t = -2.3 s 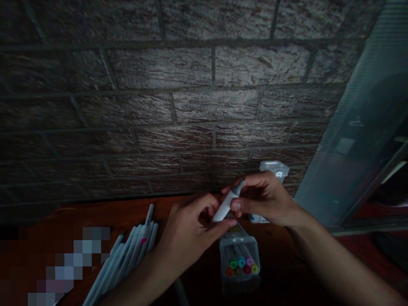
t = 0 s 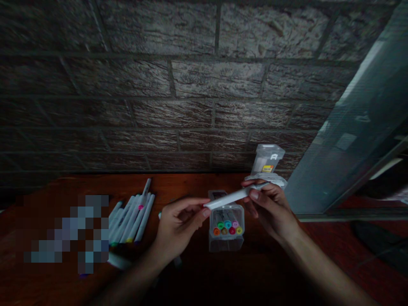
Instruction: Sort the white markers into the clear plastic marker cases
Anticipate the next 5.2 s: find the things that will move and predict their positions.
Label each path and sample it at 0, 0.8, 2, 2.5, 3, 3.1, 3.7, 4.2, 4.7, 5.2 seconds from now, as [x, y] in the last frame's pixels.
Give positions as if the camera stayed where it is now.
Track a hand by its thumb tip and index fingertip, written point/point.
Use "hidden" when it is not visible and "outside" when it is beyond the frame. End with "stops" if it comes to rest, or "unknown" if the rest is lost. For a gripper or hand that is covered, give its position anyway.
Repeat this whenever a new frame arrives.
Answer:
white marker with grey tip: [233, 198] [230, 199] [230, 212] [238, 225] [248, 240] [250, 244] [232, 222] hidden hidden hidden
left hand: [208, 210]/[211, 203] [200, 204]/[202, 201] [204, 203]/[207, 190] [201, 199]/[203, 190] stops
right hand: [250, 192]/[247, 191] [244, 208]/[243, 192] [246, 226]/[240, 218] unknown

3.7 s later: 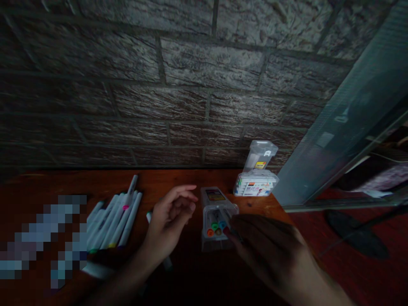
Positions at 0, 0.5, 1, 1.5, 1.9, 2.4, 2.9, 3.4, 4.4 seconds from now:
clear plastic marker case with hinged lid: [217, 218] [217, 218] [217, 218] [217, 218] [217, 218] [217, 218] [217, 219] [221, 222] [211, 213]
left hand: [193, 202]/[195, 190] [192, 203]/[195, 189] [193, 202]/[195, 189] [193, 202]/[195, 189] [194, 202]/[198, 195] [195, 204]/[200, 200] [199, 218]/[211, 192] [206, 228]/[216, 198] [214, 236]/[205, 199]
right hand: [244, 234]/[230, 230] [238, 227]/[223, 223] [237, 226]/[223, 221] [241, 226]/[229, 224] [268, 237]/[260, 235] [253, 235]/[249, 240] [235, 250]/[225, 232] [242, 237]/[232, 239] [262, 204]/[250, 207]

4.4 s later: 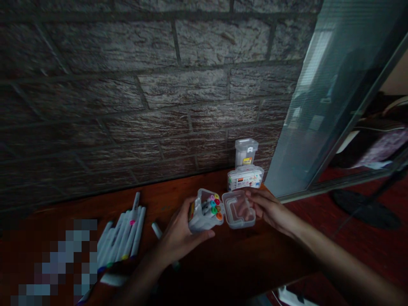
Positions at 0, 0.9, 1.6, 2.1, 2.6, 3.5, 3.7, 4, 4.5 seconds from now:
clear plastic marker case with hinged lid: [206, 212] [200, 206] [208, 225] [214, 231] stops
left hand: [211, 231]/[200, 200] [207, 219]/[193, 199] [224, 235]/[212, 201] [221, 230]/[215, 210] [225, 234]/[215, 210] [224, 233]/[214, 208] [224, 233]/[214, 210] [222, 233]/[213, 210] [223, 234]/[206, 200]
right hand: [244, 195]/[237, 200] [221, 169]/[212, 172] [221, 172]/[213, 183] [223, 184]/[212, 191] [221, 191]/[209, 188] [218, 201]/[203, 195] [218, 201]/[202, 195] [217, 202]/[202, 197] [216, 206]/[202, 198]

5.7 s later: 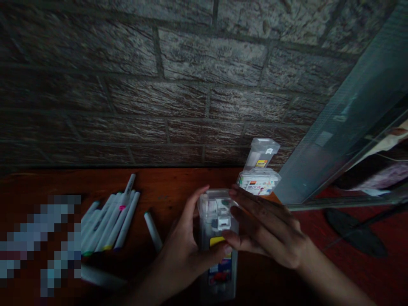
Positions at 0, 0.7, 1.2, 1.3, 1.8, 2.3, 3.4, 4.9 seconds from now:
clear plastic marker case with hinged lid: [219, 244] [224, 236] [224, 237] [224, 237] [222, 225] [223, 230] stops
left hand: [229, 245]/[207, 188] [229, 256]/[212, 198] [229, 255]/[211, 197] [230, 256]/[212, 197] [223, 246]/[204, 189] [223, 238]/[219, 198] [221, 248]/[219, 200] [218, 247]/[217, 199]
right hand: [228, 236]/[233, 216] [232, 236]/[226, 192] [231, 229]/[223, 206] [233, 231]/[224, 204] [230, 254]/[225, 196] [225, 248]/[225, 201] [228, 256]/[225, 202] [224, 261]/[226, 205]

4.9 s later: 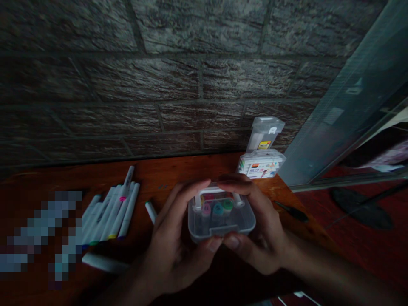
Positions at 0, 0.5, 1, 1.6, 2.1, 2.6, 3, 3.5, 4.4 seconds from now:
left hand: [216, 233]/[212, 183] [219, 234]/[205, 178] [216, 233]/[199, 173] [220, 235]/[200, 174] [218, 234]/[200, 175] [218, 237]/[199, 175] [219, 237]/[200, 174] [217, 235]/[201, 177] [224, 240]/[202, 174]
right hand: [222, 247]/[221, 190] [219, 251]/[220, 189] [223, 242]/[220, 184] [216, 252]/[218, 188] [221, 244]/[221, 184] [217, 250]/[218, 184] [216, 254]/[219, 185] [223, 249]/[219, 185] [213, 259]/[222, 186]

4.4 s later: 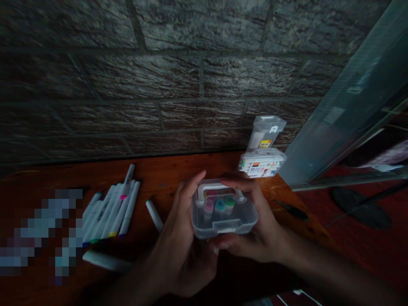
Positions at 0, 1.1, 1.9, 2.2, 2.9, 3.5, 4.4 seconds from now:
clear plastic marker case with hinged lid: [223, 212] [221, 213] [224, 217] [224, 219] [223, 215] [214, 205] [207, 188]
left hand: [225, 239]/[204, 173] [219, 236]/[201, 170] [222, 238]/[208, 181] [222, 237]/[208, 184] [221, 243]/[191, 178] [215, 205]/[210, 184] [209, 192]/[205, 176]
right hand: [214, 257]/[224, 184] [216, 247]/[221, 183] [221, 251]/[223, 190] [222, 250]/[224, 194] [227, 255]/[234, 169] [224, 199]/[214, 168] [214, 198]/[207, 185]

